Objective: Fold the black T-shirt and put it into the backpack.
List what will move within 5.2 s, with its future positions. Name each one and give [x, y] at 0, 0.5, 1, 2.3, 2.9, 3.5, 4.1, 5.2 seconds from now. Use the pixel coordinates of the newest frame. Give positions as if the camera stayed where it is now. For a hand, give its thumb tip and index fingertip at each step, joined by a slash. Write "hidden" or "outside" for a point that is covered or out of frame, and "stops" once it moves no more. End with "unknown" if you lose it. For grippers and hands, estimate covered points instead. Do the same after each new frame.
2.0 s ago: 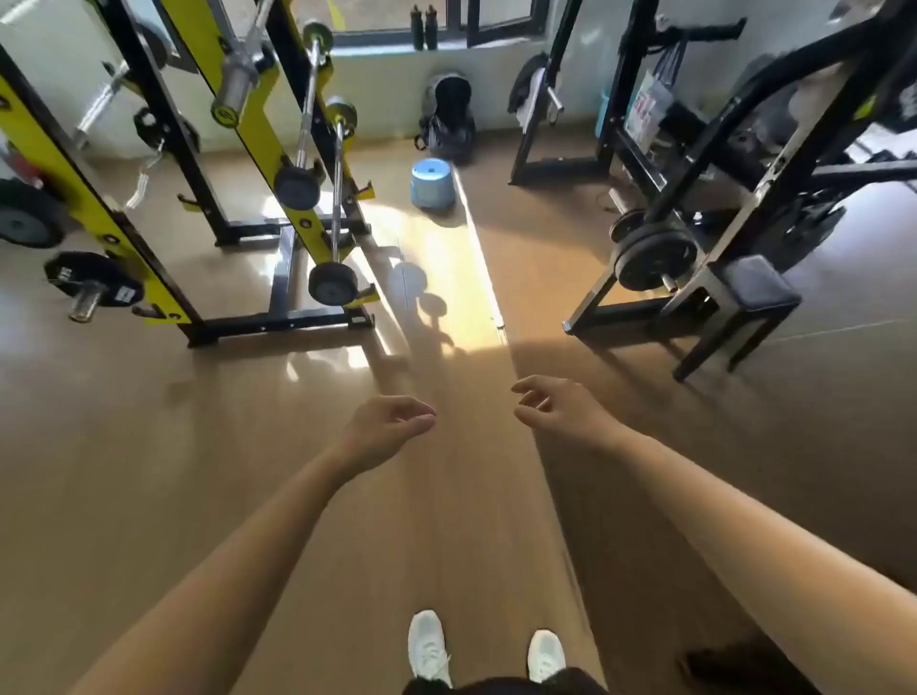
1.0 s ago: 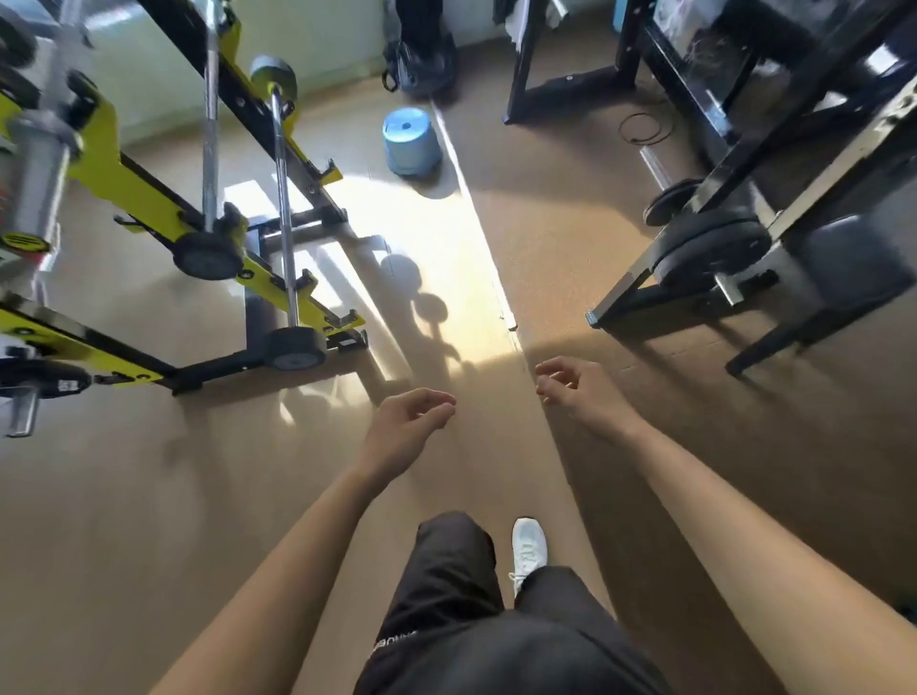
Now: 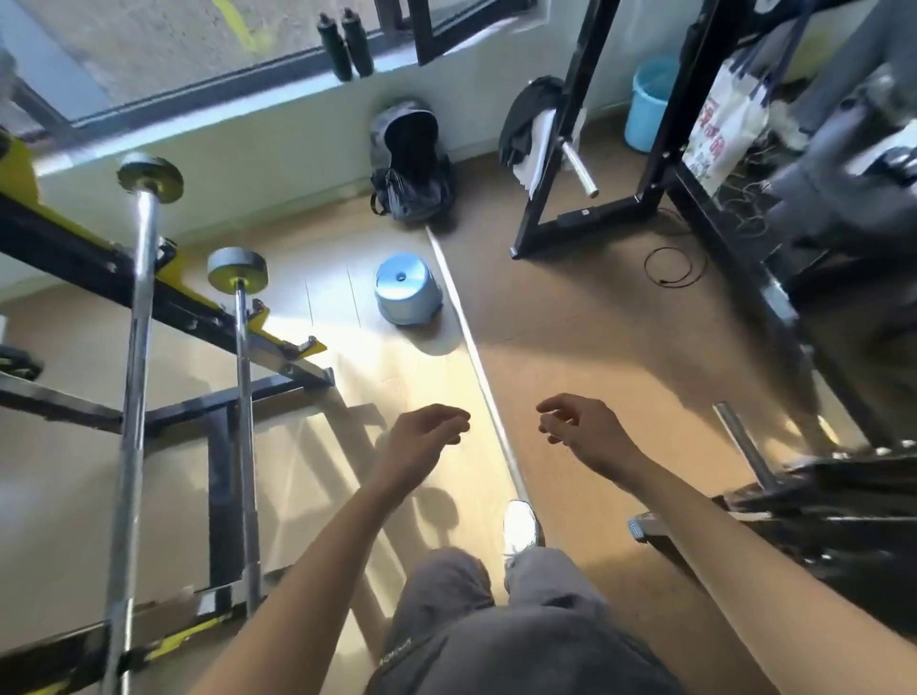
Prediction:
black T-shirt with eagle print: [527, 118] [527, 118] [527, 118] [513, 22] [422, 50] [343, 92] [304, 80] [296, 38]
left hand: [467, 419]/[473, 419] [424, 204]/[432, 202] [450, 86]/[454, 95] [478, 15]/[480, 23] outside [281, 92]/[281, 98] [248, 4]/[235, 7] outside
right hand: [545, 417]/[539, 411] [487, 203]/[485, 207] [499, 111]/[495, 112] outside outside outside [335, 7]/[352, 10] [298, 60]/[314, 56]

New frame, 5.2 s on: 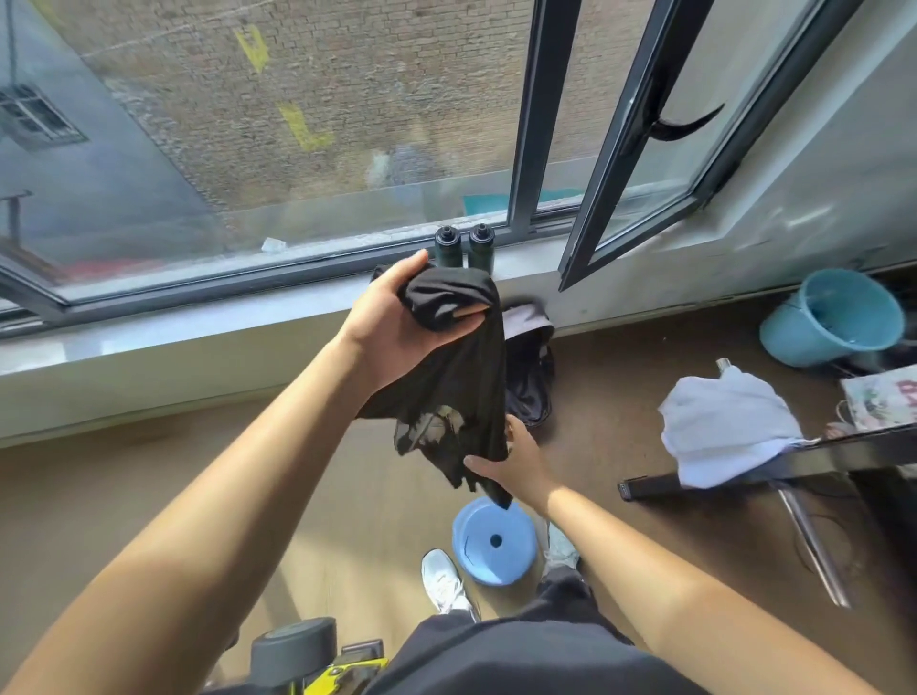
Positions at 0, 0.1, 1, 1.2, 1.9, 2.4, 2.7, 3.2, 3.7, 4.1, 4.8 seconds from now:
black T-shirt with eagle print: [449, 375] [451, 366] [513, 433] [499, 424] [489, 361] [538, 400] [582, 390] [618, 275] [507, 258] [517, 323] [503, 351]
left hand: [428, 259]/[463, 277] [424, 248]/[462, 261] [496, 408]/[490, 433] [480, 375]/[454, 419] [439, 269]/[475, 275] [523, 341]/[496, 282] [577, 328]/[575, 326] [635, 229]/[612, 245] [493, 137]/[502, 143] [405, 263]/[412, 261] [423, 310]/[412, 328]
right hand: [466, 465]/[483, 433] [476, 445]/[486, 439] [501, 361]/[491, 372] [525, 366]/[513, 375] [515, 351]/[521, 344] [528, 327]/[520, 332] [583, 311]/[593, 323] [594, 339]/[582, 310] [537, 292]/[537, 290] [600, 307]/[603, 315] [604, 366]/[612, 355]

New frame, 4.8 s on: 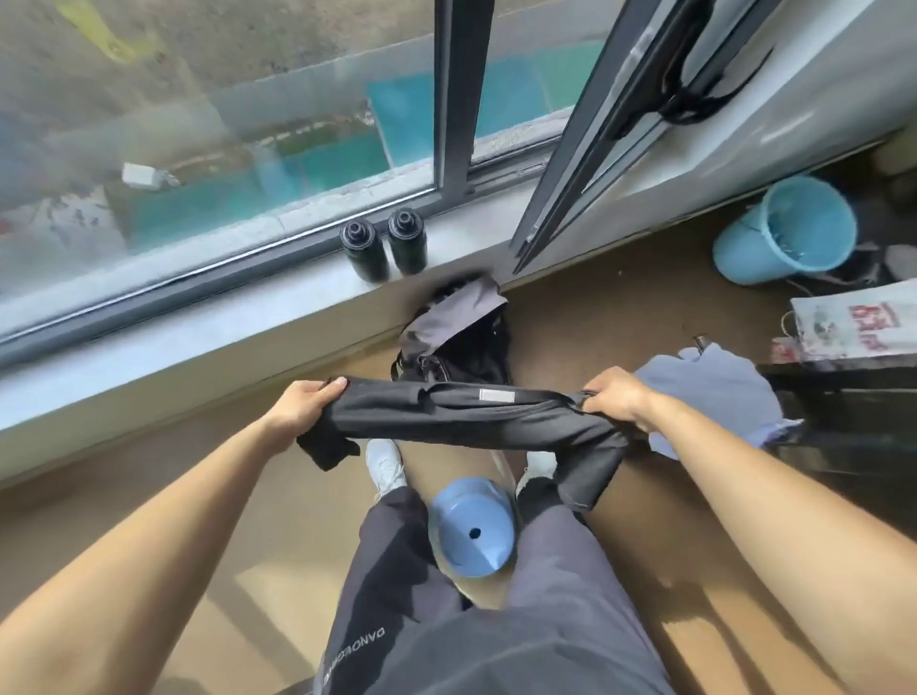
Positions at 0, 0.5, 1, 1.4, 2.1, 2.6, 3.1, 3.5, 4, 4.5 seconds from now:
black T-shirt with eagle print: [466, 418] [468, 362] [467, 358] [468, 365] [461, 372] [452, 381] [455, 379] [454, 384] stops
left hand: [347, 378]/[338, 408] [366, 310]/[374, 325] [403, 313]/[407, 319] [421, 334]/[424, 332] [404, 347]/[401, 342] [387, 331]/[395, 330] [392, 337]/[390, 333] [389, 329]/[390, 332] [415, 361]/[406, 363] [391, 360]/[391, 366]
right hand: [590, 411]/[602, 404] [548, 295]/[546, 291] [515, 281]/[523, 292] [521, 276]/[521, 285] [471, 325]/[469, 322] [414, 374]/[414, 355] [412, 363]/[413, 368] [423, 371]/[417, 358] [421, 365]/[421, 357] [414, 369]/[425, 370]

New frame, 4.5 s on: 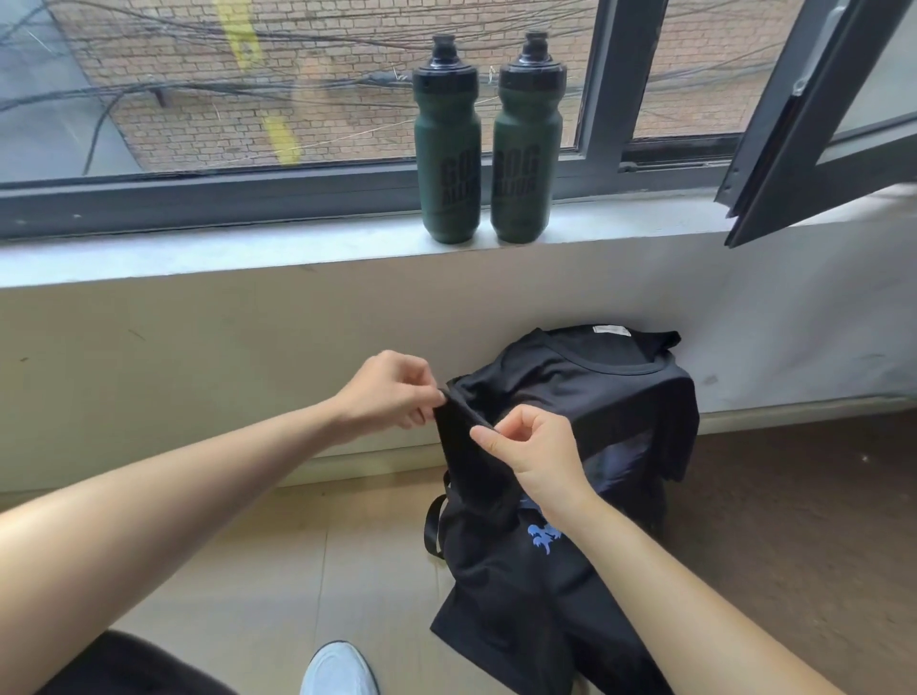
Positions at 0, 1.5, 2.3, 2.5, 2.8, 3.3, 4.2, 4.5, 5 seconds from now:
black T-shirt with eagle print: [562, 504] [569, 500] [580, 493] [570, 497] [586, 493] [577, 495] [608, 495] stops
left hand: [431, 399]/[428, 407] [482, 374]/[487, 382] [468, 351]/[483, 335] [541, 349]/[556, 342] [675, 393]/[689, 379] [597, 399]/[611, 402] [705, 392]/[707, 382] [702, 354]/[709, 349] [642, 341]/[656, 361]
right hand: [474, 431]/[499, 447] [571, 432]/[575, 455] [634, 445]/[625, 459] [686, 464]/[691, 460] [719, 427]/[707, 446] [674, 448]/[670, 445] [743, 437]/[738, 401] [727, 454]/[726, 448] [710, 441]/[705, 430]

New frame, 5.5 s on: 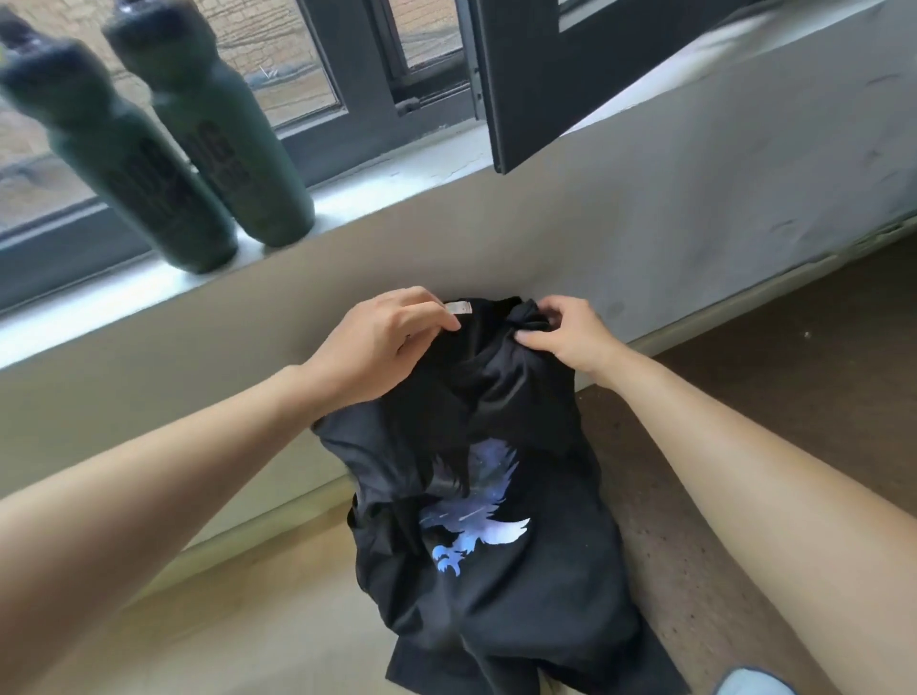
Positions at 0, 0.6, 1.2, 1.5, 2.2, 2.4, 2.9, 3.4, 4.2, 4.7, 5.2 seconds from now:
black T-shirt with eagle print: [480, 494] [465, 502] [452, 535] [432, 571] [367, 674] outside outside [416, 647] [309, 665] [389, 592] outside
left hand: [428, 323]/[451, 326] [354, 400]/[347, 388] [283, 360]/[260, 355] [230, 356]/[202, 335] outside [160, 176]/outside outside [226, 403]/[341, 338] outside/[284, 328] [336, 690]/[411, 535] [109, 377]/[233, 369]
right hand: [515, 334]/[525, 316] [524, 321]/[531, 290] [540, 285]/[578, 284] [531, 156]/[578, 147] [421, 65]/[452, 71] [278, 135]/[301, 137] [36, 365]/[125, 155] [389, 268]/[268, 228] outside [448, 49]/[455, 101] [503, 304]/[529, 349]

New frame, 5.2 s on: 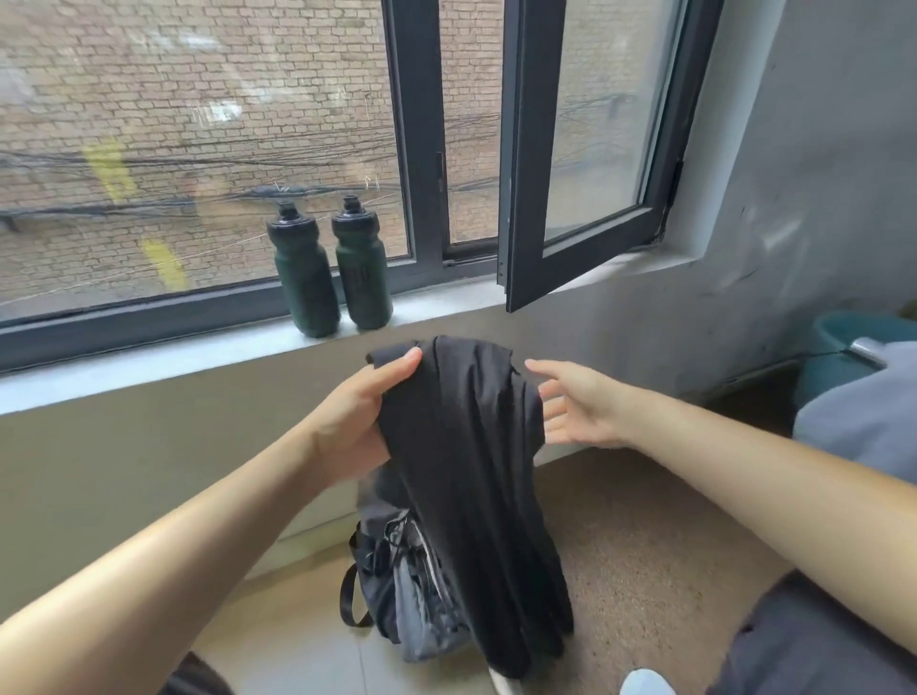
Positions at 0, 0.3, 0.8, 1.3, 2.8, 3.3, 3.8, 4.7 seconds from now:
black T-shirt with eagle print: [473, 480] [450, 450] [452, 437] [496, 417] [471, 405] [523, 413] [495, 395] [468, 449]
left hand: [424, 360]/[452, 366] [419, 340]/[453, 355] [368, 318]/[399, 347] [438, 376]/[431, 393] [397, 306]/[414, 310] [505, 370]/[478, 360] [452, 415]/[455, 414] [419, 422]/[394, 442]
right hand: [520, 369]/[523, 398] [477, 377]/[488, 370] [516, 341]/[499, 354] [521, 325]/[509, 328] [515, 306]/[501, 307] [521, 300]/[521, 297] [550, 304]/[551, 301] [537, 376]/[555, 394]

